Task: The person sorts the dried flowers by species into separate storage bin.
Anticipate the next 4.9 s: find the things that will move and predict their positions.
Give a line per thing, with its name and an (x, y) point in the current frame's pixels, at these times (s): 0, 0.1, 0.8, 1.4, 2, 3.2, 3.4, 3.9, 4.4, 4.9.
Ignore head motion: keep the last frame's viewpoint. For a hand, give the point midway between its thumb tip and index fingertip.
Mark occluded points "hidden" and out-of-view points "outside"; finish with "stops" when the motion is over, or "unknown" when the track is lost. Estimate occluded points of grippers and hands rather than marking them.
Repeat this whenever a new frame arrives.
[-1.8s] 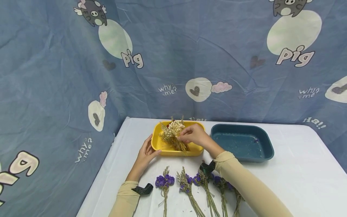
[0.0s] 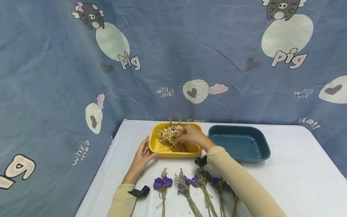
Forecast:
purple dried flower bunch: (163, 189) (163, 189) (163, 189) (163, 189) (161, 188) (163, 180) (169, 174) (189, 159) (209, 144) (222, 137)
left hand: (149, 143) (148, 143) (151, 193) (156, 203) (158, 197) (158, 188) (163, 183) (183, 167) (203, 150) (215, 142)
right hand: (173, 139) (175, 136) (241, 127) (257, 143) stops

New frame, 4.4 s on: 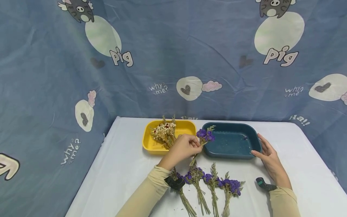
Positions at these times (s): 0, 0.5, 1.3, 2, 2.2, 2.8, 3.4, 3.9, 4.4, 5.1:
purple dried flower bunch: (202, 142) (215, 134) (221, 138) (223, 140) stops
purple dried flower bunch: (183, 196) (183, 196) (183, 196) (183, 196) (183, 196) (183, 196) (181, 188) (177, 185) (173, 182) (174, 177)
left hand: (196, 148) (208, 139) (212, 141) (215, 140) (215, 137) (187, 147) (179, 196) (172, 191) (169, 186) (167, 181)

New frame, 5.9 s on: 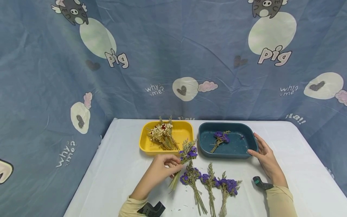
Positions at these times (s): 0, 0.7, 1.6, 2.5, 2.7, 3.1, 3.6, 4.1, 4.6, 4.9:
purple dried flower bunch: (185, 160) (206, 139) (217, 134) (224, 136) (225, 137) (231, 149) stops
left hand: (178, 165) (198, 144) (210, 137) (214, 142) (215, 141) (213, 136) (206, 136) (190, 161) (189, 189) (189, 190)

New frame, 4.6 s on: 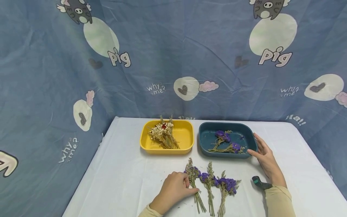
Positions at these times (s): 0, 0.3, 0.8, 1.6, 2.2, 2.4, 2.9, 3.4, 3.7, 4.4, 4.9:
purple dried flower bunch: (193, 182) (193, 182) (189, 177) (188, 170) (195, 161) (198, 154) (212, 139) (221, 136) (223, 136) (230, 143) (229, 143)
left hand: (189, 188) (188, 188) (182, 182) (181, 175) (186, 166) (188, 160) (201, 146) (210, 140) (213, 139) (219, 145) (220, 139)

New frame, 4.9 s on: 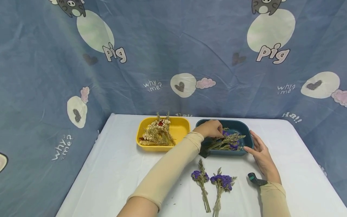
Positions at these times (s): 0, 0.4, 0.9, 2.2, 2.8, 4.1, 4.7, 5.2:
purple dried flower bunch: (202, 182) (202, 182) (202, 182) (199, 178) (198, 175) (213, 135) (222, 130) (227, 136)
left hand: (217, 137) (211, 137) (196, 166) (190, 181) (190, 177) (204, 139) (213, 132) (217, 138)

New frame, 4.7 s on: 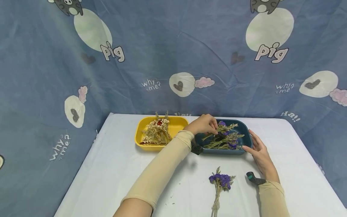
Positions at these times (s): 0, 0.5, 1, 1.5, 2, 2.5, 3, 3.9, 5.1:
purple dried flower bunch: (221, 130) (226, 135) (226, 135) (226, 135) (226, 135) hidden hidden hidden hidden
purple dried flower bunch: (220, 186) (220, 186) (220, 186) (220, 186) (220, 186) (220, 186) (220, 186) (222, 188) (217, 159)
left hand: (212, 132) (216, 138) (213, 135) (213, 131) (204, 164) (212, 196) (211, 197) (210, 191) (203, 162)

